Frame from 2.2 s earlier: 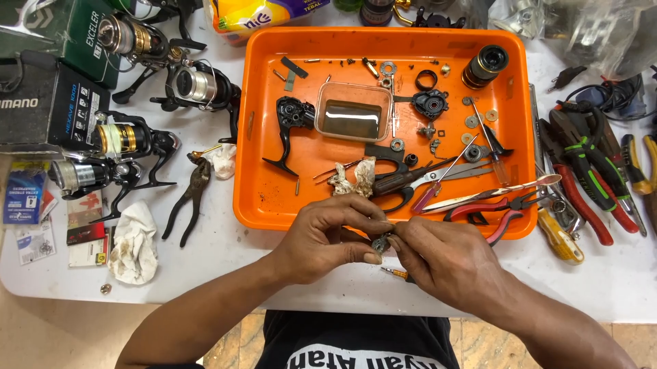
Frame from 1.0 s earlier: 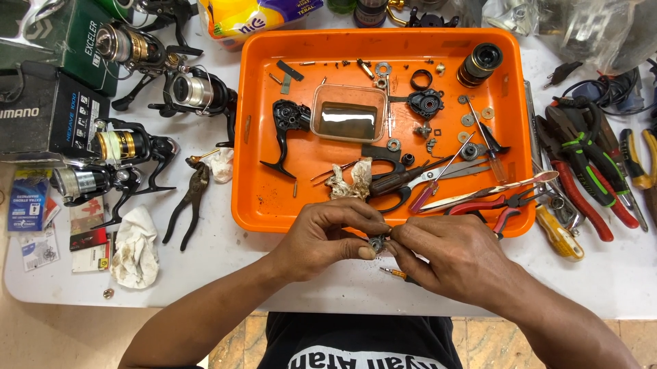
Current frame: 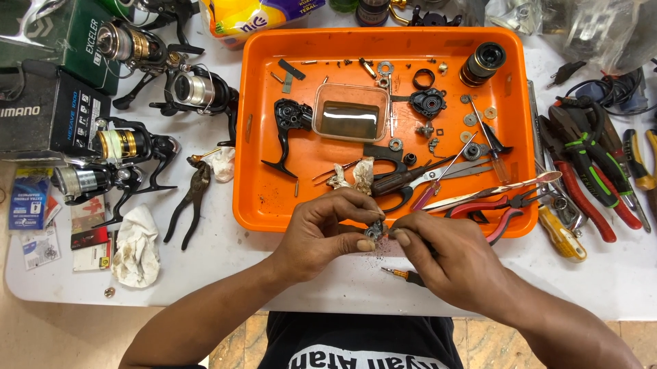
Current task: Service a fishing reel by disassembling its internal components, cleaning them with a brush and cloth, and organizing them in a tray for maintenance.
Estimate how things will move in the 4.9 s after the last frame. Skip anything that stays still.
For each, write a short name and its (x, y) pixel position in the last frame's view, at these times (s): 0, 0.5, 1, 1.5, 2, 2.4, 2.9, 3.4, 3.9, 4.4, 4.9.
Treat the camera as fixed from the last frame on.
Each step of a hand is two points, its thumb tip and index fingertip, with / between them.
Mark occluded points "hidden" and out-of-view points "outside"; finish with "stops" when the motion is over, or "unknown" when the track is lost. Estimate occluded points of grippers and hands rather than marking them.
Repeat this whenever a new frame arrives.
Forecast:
small dark metal gear: (375, 231) (373, 231) (374, 233) (374, 233) (374, 233) (376, 234) (379, 233) (382, 235) (385, 240) (382, 243) (371, 245)
yellow and black utility knife: (392, 234) (389, 233) (393, 236) (390, 236) (392, 239) (391, 234) (391, 233) (398, 235) (424, 239) (419, 239) (409, 240)
left hand: (373, 245)/(372, 221) (371, 245)/(364, 226) (371, 249)/(366, 227) (372, 250)/(363, 226) (373, 250)/(364, 227) (379, 255)/(370, 230) (384, 251)/(371, 234) (384, 252)/(375, 225) (379, 253)/(382, 222) (328, 221)/(381, 242) (360, 247)/(378, 254)
right hand: (399, 238)/(399, 240) (393, 235)/(392, 229) (393, 237)/(394, 232) (391, 241)/(390, 238) (399, 241)/(392, 245) (396, 235)/(396, 229) (397, 236)/(396, 230) (405, 233)/(397, 245) (400, 243)/(393, 225) (396, 247)/(388, 230) (383, 246)/(370, 230)

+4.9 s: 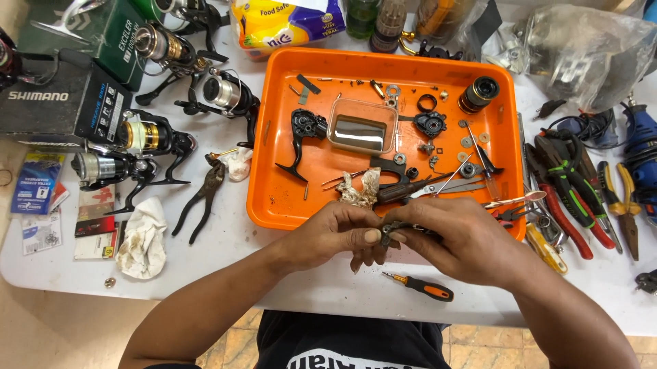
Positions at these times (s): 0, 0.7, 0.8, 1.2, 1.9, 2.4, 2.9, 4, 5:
small dark metal gear: (386, 236) (383, 233) (380, 222) (376, 215) (371, 213) (373, 216) (372, 213) (370, 211) (372, 220)
yellow and black utility knife: (421, 232) (418, 216) (423, 208) (405, 218) (388, 229) (389, 228) (391, 222) (388, 220) (388, 225)
left hand: (376, 237)/(390, 246) (376, 228)/(393, 222) (370, 223)/(389, 213) (366, 220)/(376, 207) (362, 225)/(370, 205) (368, 230)/(374, 209) (367, 226)/(370, 205) (365, 220)/(370, 201) (372, 236)/(372, 213)
right hand: (398, 236)/(386, 222) (404, 228)/(384, 195) (410, 220)/(411, 189) (408, 227)/(400, 211) (387, 237)/(390, 237) (388, 235)/(397, 239) (386, 227)/(387, 210) (385, 226)/(383, 201) (388, 232)/(391, 221)

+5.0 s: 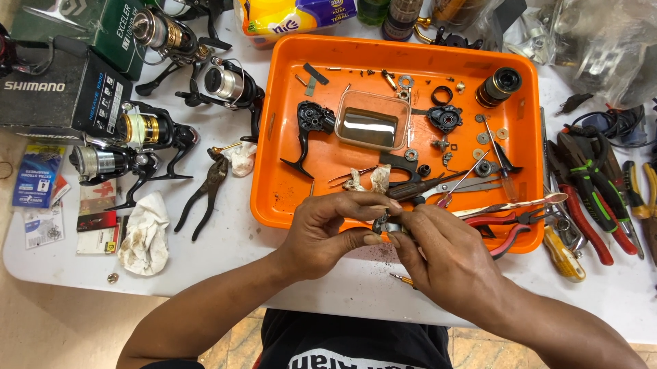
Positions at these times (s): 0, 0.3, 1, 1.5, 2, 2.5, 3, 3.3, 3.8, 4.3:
yellow and black utility knife: (396, 228) (396, 227) (396, 231) (418, 234) (467, 237) stops
left hand: (379, 241)/(380, 216) (377, 241)/(378, 216) (382, 244)/(383, 220) (380, 240)/(385, 206) (381, 244)/(373, 185) (382, 243)/(374, 185) (380, 241)/(373, 180) (381, 239)/(374, 179) stops
right hand: (396, 235)/(399, 223) (402, 239)/(395, 225) (399, 237)/(400, 242) (397, 240)/(408, 201) (397, 242)/(388, 203) stops

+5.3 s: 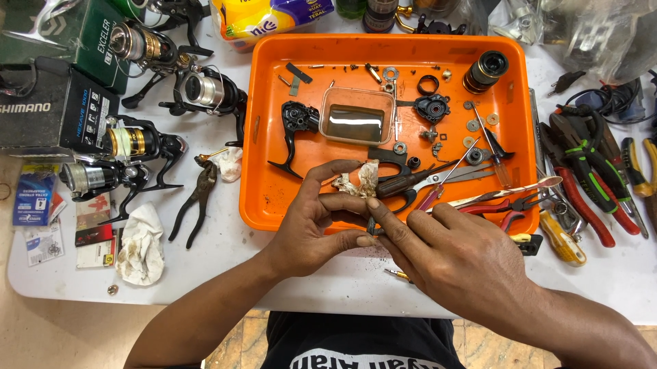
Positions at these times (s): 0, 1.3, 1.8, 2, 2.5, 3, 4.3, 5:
yellow and black utility knife: (454, 237) (456, 240) (458, 240) (458, 241) (457, 239) (454, 240) (395, 219) (394, 219)
left hand: (371, 241)/(355, 167) (371, 240)/(358, 162) (373, 243)/(361, 164) (374, 245)/(360, 162) (372, 248)/(357, 155) (373, 247)/(357, 156) (376, 244)/(355, 185) (377, 239)/(354, 190)
right hand: (380, 243)/(370, 200) (383, 240)/(373, 201) (386, 241)/(375, 200) (387, 242)/(375, 199) (386, 247)/(370, 204) (388, 247)/(371, 206) (394, 228)/(400, 230) (394, 230)/(397, 226)

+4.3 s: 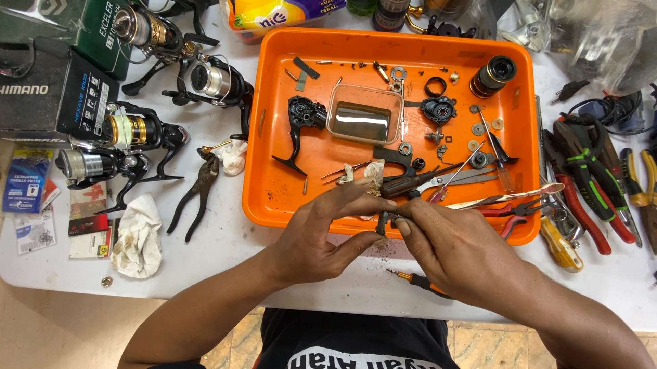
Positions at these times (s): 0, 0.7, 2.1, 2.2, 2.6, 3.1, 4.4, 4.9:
yellow and black utility knife: (400, 218) (398, 219) (463, 221) (463, 221) (467, 224) (469, 226) (468, 229) (459, 232)
left hand: (382, 243)/(366, 183) (383, 238)/(364, 188) (375, 238)/(363, 166) (374, 238)/(362, 169) (378, 238)/(366, 174) (377, 240)/(368, 169) (377, 242)/(372, 171) (381, 240)/(374, 183)
right hand: (399, 228)/(404, 230) (399, 229)/(401, 226) (398, 232)/(386, 186) (398, 233)/(385, 187) (395, 233)/(386, 190) (397, 235)/(389, 195) (399, 240)/(390, 196) (394, 243)/(389, 194)

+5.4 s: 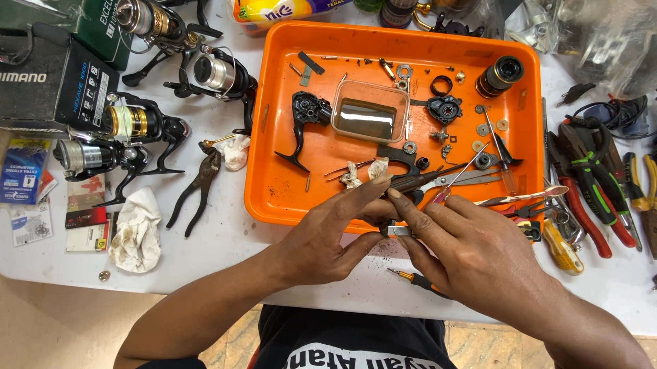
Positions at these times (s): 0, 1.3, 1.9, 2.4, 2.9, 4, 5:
yellow and black utility knife: (462, 231) (465, 233) (467, 234) (466, 232) (432, 245) (417, 224) (404, 235)
left hand: (386, 236)/(382, 182) (385, 239)/(382, 179) (388, 237)/(382, 178) (387, 238)/(383, 179) (387, 240)/(379, 154) (389, 233)/(400, 212) (393, 237)/(395, 224)
right hand: (401, 237)/(391, 192) (401, 240)/(393, 194) (405, 241)/(393, 193) (410, 237)/(396, 195) (434, 227)/(392, 212) (418, 237)/(401, 187) (405, 239)/(392, 203)

